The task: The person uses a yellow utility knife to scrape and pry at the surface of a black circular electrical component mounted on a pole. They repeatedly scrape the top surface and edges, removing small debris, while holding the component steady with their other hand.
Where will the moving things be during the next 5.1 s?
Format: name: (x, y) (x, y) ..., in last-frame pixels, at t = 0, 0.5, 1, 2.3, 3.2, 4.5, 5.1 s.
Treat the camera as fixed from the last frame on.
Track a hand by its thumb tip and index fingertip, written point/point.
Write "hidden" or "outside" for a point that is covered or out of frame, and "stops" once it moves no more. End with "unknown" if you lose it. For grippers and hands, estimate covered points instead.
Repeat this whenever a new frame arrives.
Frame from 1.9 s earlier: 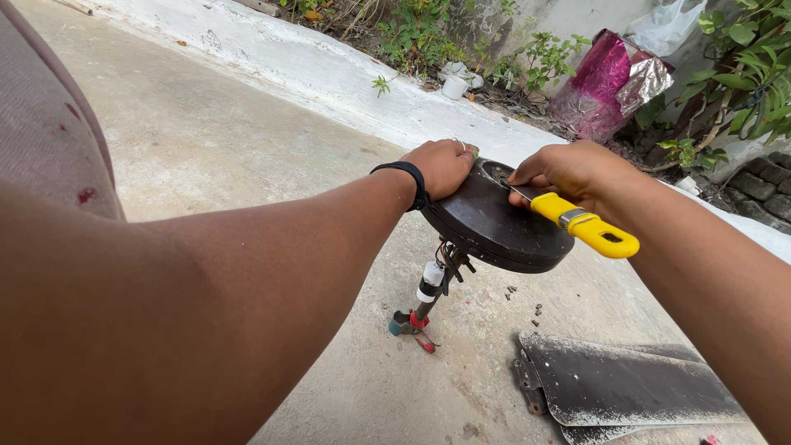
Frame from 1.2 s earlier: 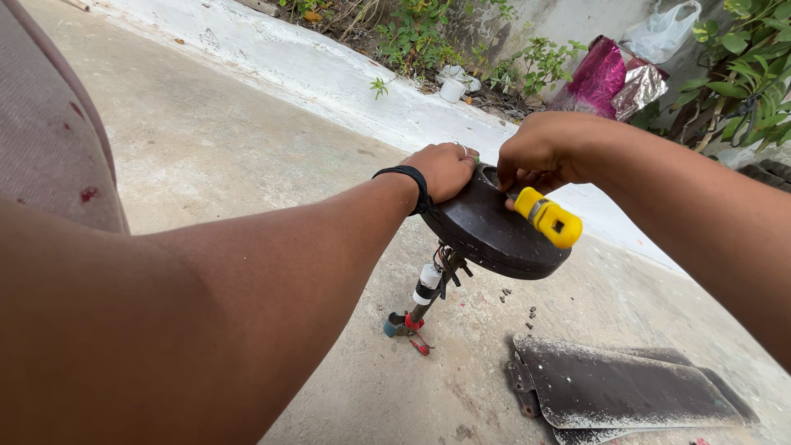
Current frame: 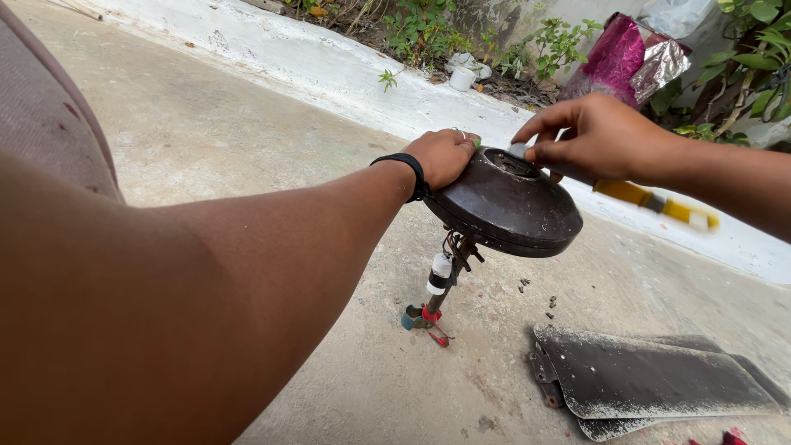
yellow-handled knife: (618, 190) (540, 173) (548, 169) (520, 164) (643, 190) (619, 224) (668, 113)
black ceiling fan motor with rod: (504, 206) (503, 204) (510, 208) (510, 209) (513, 225) (505, 215) (504, 213)
left hand: (469, 144)/(474, 139) (470, 143)/(474, 139) (477, 146)/(478, 143) (478, 145)/(480, 140) (491, 149)/(506, 149) (473, 144)/(488, 143) (469, 142)/(485, 140)
right hand: (531, 157)/(516, 144) (520, 152)/(519, 161) (532, 156)/(525, 165) (532, 169)/(511, 155) (555, 133)/(547, 122) (520, 174)/(521, 170) (530, 170)/(499, 158)

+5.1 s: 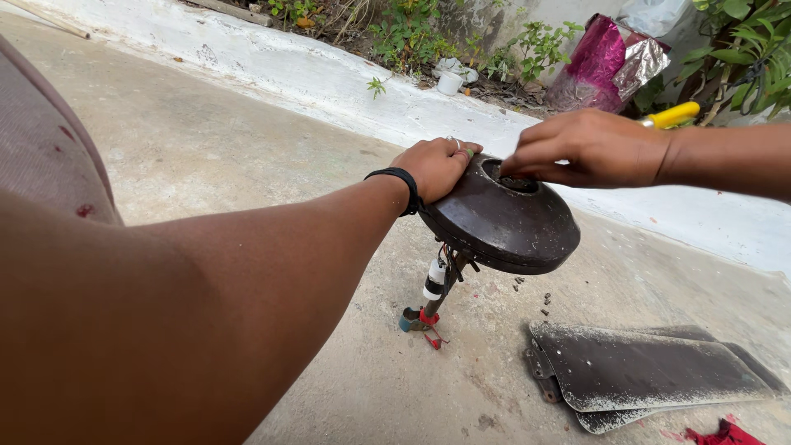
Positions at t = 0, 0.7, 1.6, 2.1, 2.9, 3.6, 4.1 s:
yellow-handled knife: (655, 121) (702, 160) (513, 174) (525, 103) (579, 216) (573, 207) (592, 208)
left hand: (465, 152)/(480, 148) (461, 151)/(475, 147) (459, 150)/(476, 147) (467, 151)/(482, 148) (456, 146)/(466, 144) stops
right hand: (525, 178)/(495, 167) (531, 169)/(521, 163) (532, 173)/(514, 157) (536, 169)/(498, 167) (517, 176)/(506, 166) (516, 170)/(514, 167) (517, 178)/(499, 161)

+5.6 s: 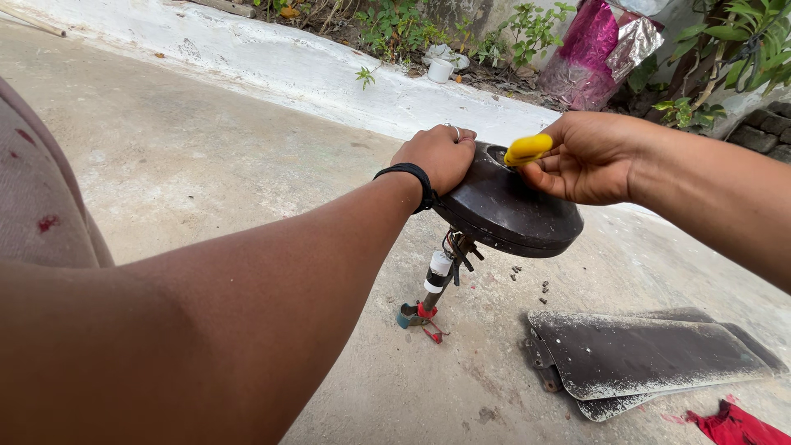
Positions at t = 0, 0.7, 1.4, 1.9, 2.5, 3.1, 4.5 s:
yellow-handled knife: (524, 151) (507, 182) (554, 190) (564, 140) (570, 133) (581, 101) (506, 150)
black ceiling fan motor with rod: (508, 203) (512, 220) (474, 182) (482, 180) (485, 183) (490, 184) (497, 193)
left hand: (469, 140)/(471, 136) (479, 146)/(488, 145) (436, 140)/(424, 144) (441, 140)/(430, 144) (441, 143)/(433, 143) (449, 144)/(441, 147) (455, 141)/(454, 144)
right hand: (531, 144)/(516, 153) (518, 159)/(520, 166) (506, 155)/(502, 157) (505, 131)/(506, 139) (499, 135)/(498, 141) (499, 134)/(505, 137) (511, 149)/(489, 141)

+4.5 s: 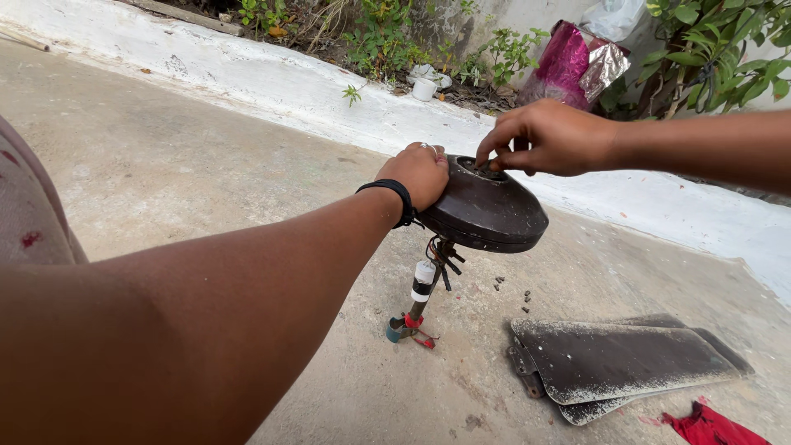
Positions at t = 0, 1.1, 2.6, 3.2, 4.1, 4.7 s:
yellow-handled knife: (489, 166) (543, 176) (576, 208) (547, 159) (560, 104) (617, 141)
right hand: (494, 165)/(474, 158) (504, 170)/(495, 163) (514, 151)/(508, 148) (493, 161)/(499, 162) (499, 155)/(508, 154) (513, 178)/(489, 173)

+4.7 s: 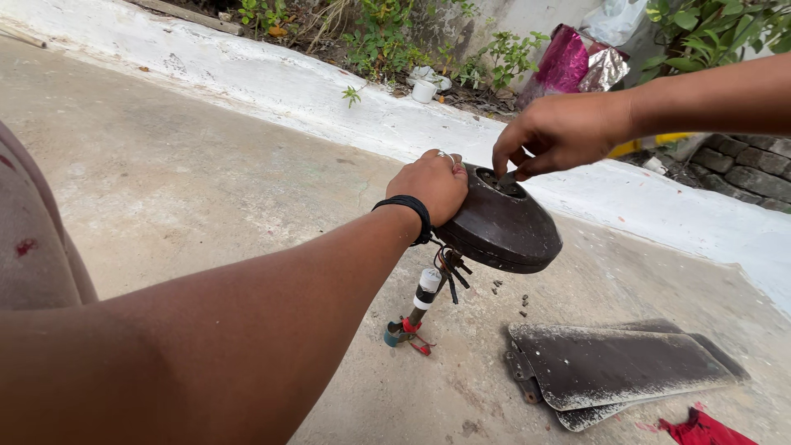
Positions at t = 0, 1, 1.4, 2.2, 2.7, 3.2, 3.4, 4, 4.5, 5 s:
yellow-handled knife: (624, 147) (579, 204) (601, 130) (553, 206) (541, 205) (549, 200) (547, 203) (553, 212) (553, 218) (548, 210)
black ceiling fan motor with rod: (494, 221) (479, 215) (475, 215) (470, 220) (470, 222) (474, 224) stops
left hand: (458, 167)/(456, 171) (458, 163)/(438, 154) (461, 165)/(439, 162) (451, 171)/(434, 166) (451, 172)/(435, 166) (456, 174)/(438, 166) stops
right hand: (518, 183)/(494, 177) (504, 185)/(486, 170) (504, 178)/(478, 171) (466, 182)/(480, 188) (474, 187)/(466, 177) (473, 185)/(477, 186) (474, 191)/(469, 185) (477, 185)/(487, 187) (474, 184)/(486, 188) (476, 190)/(473, 186)

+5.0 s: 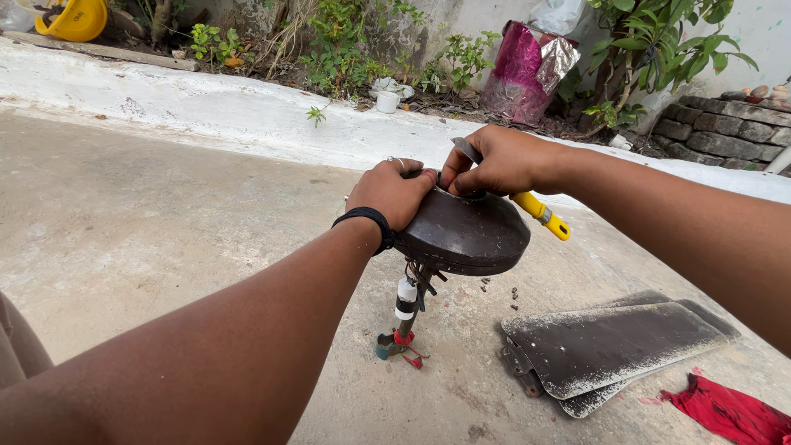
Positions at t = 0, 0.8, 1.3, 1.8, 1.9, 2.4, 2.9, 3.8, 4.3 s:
yellow-handled knife: (525, 200) (539, 200) (569, 260) (582, 303) (575, 300) (550, 209) (522, 178) (623, 154) (629, 123)
black ceiling fan motor with rod: (459, 229) (459, 229) (455, 219) (436, 217) (435, 218) (439, 221) (451, 220) (463, 212) (462, 212)
left hand: (433, 174)/(416, 169) (433, 172)/(417, 167) (421, 164)/(412, 163) (395, 162)/(391, 164) (396, 163)/(388, 165) (401, 167)/(393, 167) (412, 164)/(403, 163) (425, 160)/(404, 162) (423, 158)/(401, 158)
right hand: (452, 190)/(450, 186) (459, 189)/(451, 185) (533, 206)/(534, 214) (568, 249)/(576, 246) (579, 246)/(585, 244) (516, 146)/(506, 148) (455, 164)/(450, 167) (461, 150)/(454, 162) (457, 152)/(445, 147)

